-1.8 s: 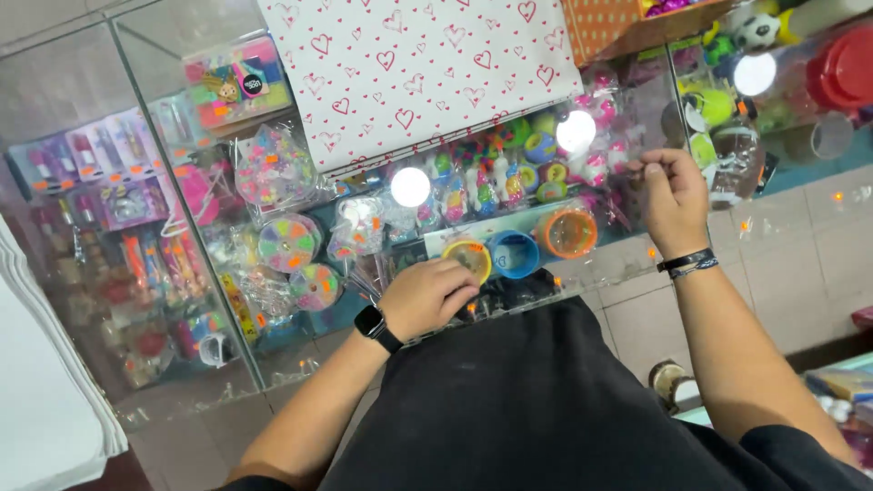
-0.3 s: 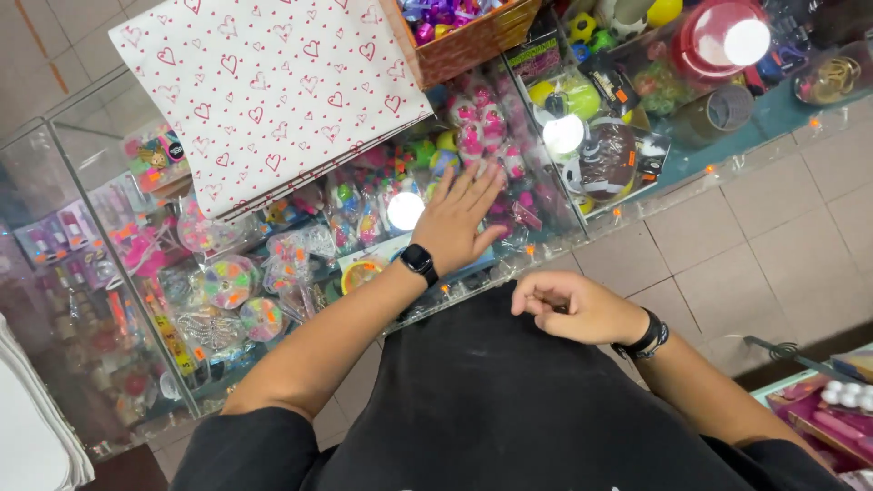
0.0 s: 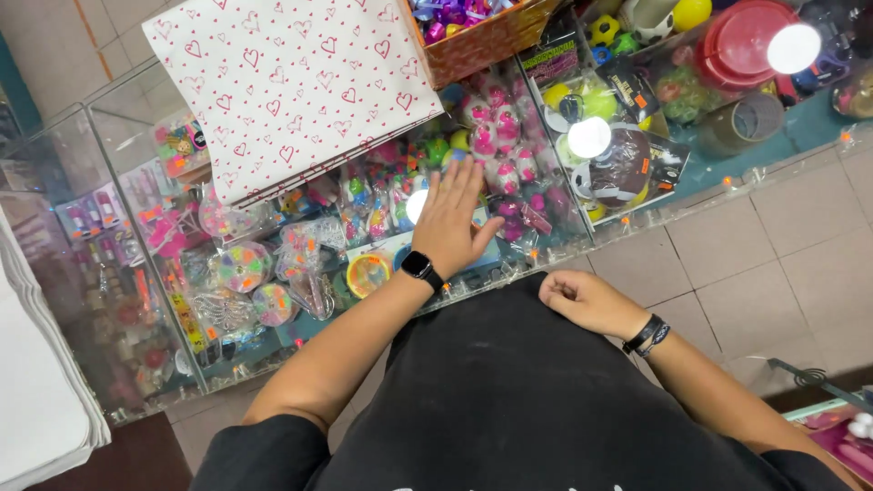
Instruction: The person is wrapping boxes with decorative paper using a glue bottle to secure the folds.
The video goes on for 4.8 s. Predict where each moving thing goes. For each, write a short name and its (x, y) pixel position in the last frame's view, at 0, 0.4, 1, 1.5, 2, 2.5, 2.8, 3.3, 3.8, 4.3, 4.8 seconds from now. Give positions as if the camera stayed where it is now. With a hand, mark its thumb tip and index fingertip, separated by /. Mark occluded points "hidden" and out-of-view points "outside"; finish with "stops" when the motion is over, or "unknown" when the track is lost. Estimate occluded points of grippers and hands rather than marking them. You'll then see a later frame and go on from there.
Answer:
left hand: (504, 220)/(480, 164) (515, 249)/(537, 234) (511, 242)/(525, 233) (486, 157)/(480, 151) (494, 165)/(473, 169) (549, 233)/(543, 217) (700, 368)/(699, 356) (806, 336)/(796, 332) outside outside outside
right hand: (546, 296)/(540, 302) (540, 289)/(524, 284) (547, 268)/(555, 291) (554, 285)/(565, 316) (522, 328)/(525, 352) (582, 344)/(599, 378) (747, 378)/(753, 410) (853, 393)/(845, 425) outside outside outside

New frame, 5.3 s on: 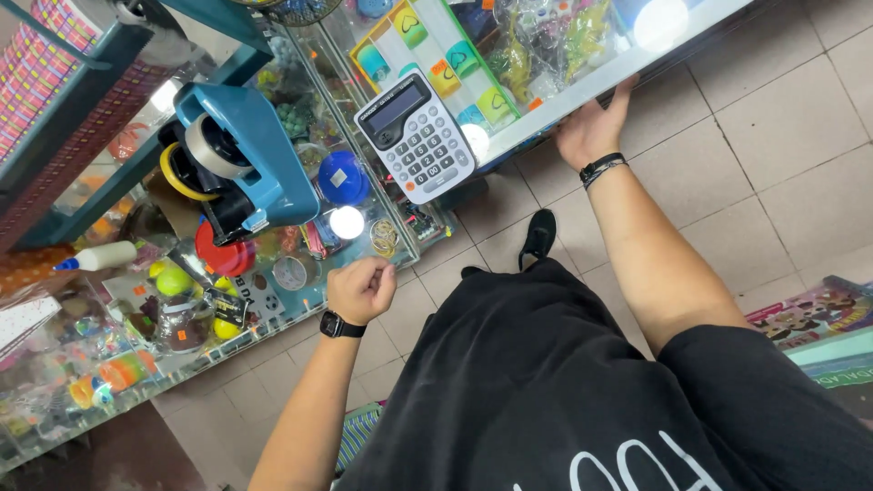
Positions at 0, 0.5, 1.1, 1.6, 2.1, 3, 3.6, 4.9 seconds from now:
left hand: (387, 268)/(389, 275) (391, 268)/(389, 274) (394, 274)/(387, 290) (385, 426)/(380, 421) (349, 455)/(361, 449) outside/(318, 488) outside outside
right hand: (638, 80)/(563, 66) (636, 90)/(583, 106) (482, 281)/(497, 277) (453, 344)/(466, 337) (325, 433)/(336, 428) (167, 462)/(149, 451) outside outside

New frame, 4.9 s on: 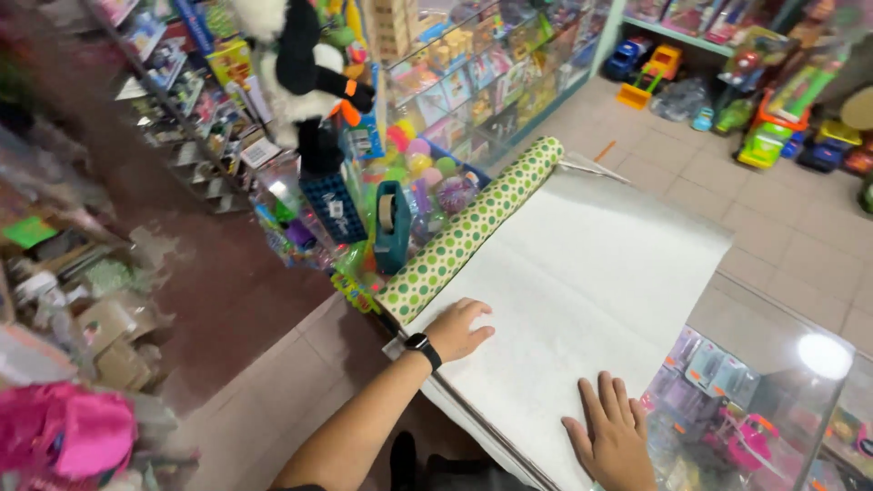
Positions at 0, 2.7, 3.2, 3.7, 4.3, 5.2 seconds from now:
right hand: (568, 423)/(583, 382) (554, 476)/(603, 465) (591, 490)/(596, 460) outside/(593, 485) outside outside

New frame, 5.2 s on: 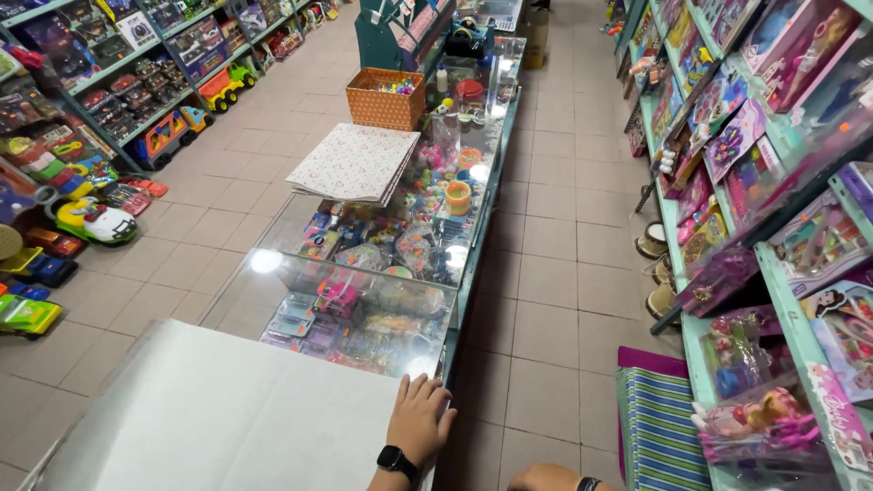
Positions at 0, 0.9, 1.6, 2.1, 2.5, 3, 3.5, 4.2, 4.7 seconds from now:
left hand: (452, 410)/(448, 401) (430, 383)/(420, 365) (384, 477)/(365, 450) unknown
right hand: outside (579, 438)/(564, 432) (625, 394)/(615, 399) (592, 408)/(579, 411) (529, 432)/(523, 430) (437, 390)/(432, 383) (428, 403)/(421, 389) (436, 403)/(421, 384) (437, 404)/(422, 385)

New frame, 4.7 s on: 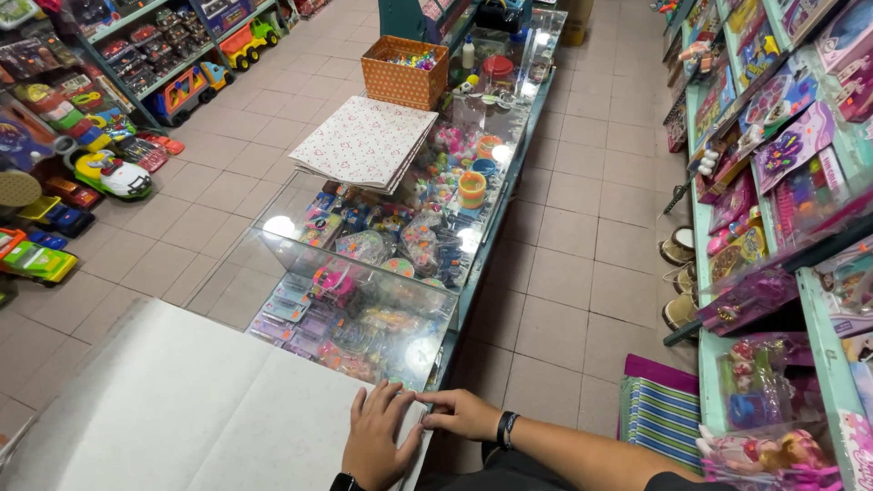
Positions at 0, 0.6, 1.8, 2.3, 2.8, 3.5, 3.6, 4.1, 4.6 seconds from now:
white-backed sheet of wrapping paper: (235, 409) (227, 411) (224, 411) (229, 453) (311, 355) (287, 326) (278, 322) (276, 347) (277, 336)
left hand: (419, 426)/(414, 397) (412, 426)/(412, 403) (401, 429)/(386, 445) (398, 363)/(398, 391) (383, 236)/(401, 243) (290, 184)/(287, 183) (314, 182)/(303, 185) (375, 239)/(347, 233) (381, 242)/(350, 240)
right hand: (425, 420)/(412, 395) (423, 423)/(407, 394) (444, 430)/(434, 423) (514, 382)/(505, 383) (576, 341)/(566, 345) (519, 302)/(512, 305) (506, 296)/(498, 300) (480, 290)/(476, 293) (477, 277)/(477, 281)

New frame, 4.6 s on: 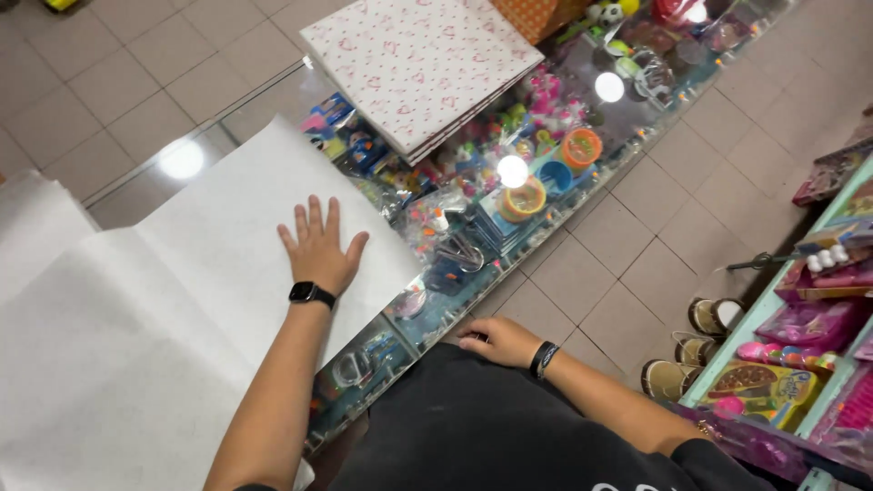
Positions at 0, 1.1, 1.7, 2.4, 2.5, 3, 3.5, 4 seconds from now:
white glue bottle with blue cap: outside outside outside (716, 74) (732, 93) (689, 163) (616, 230) (516, 318)
white-backed sheet of wrapping paper: (184, 307) (282, 298) stops
left hand: (367, 232)/(334, 202) (630, 154)/(622, 150) outside (741, 71)/(710, 79) (763, 85)/(737, 85) (654, 281)/(631, 290) (601, 445)/(598, 449) (543, 424)/(539, 425)
right hand: (457, 340)/(458, 335) (659, 283)/(647, 281) (727, 225)/(705, 224) (740, 74)/(714, 95) (739, 78)/(697, 108) (689, 156)/(661, 173) (632, 207)/(584, 236) (483, 292)/(511, 333)

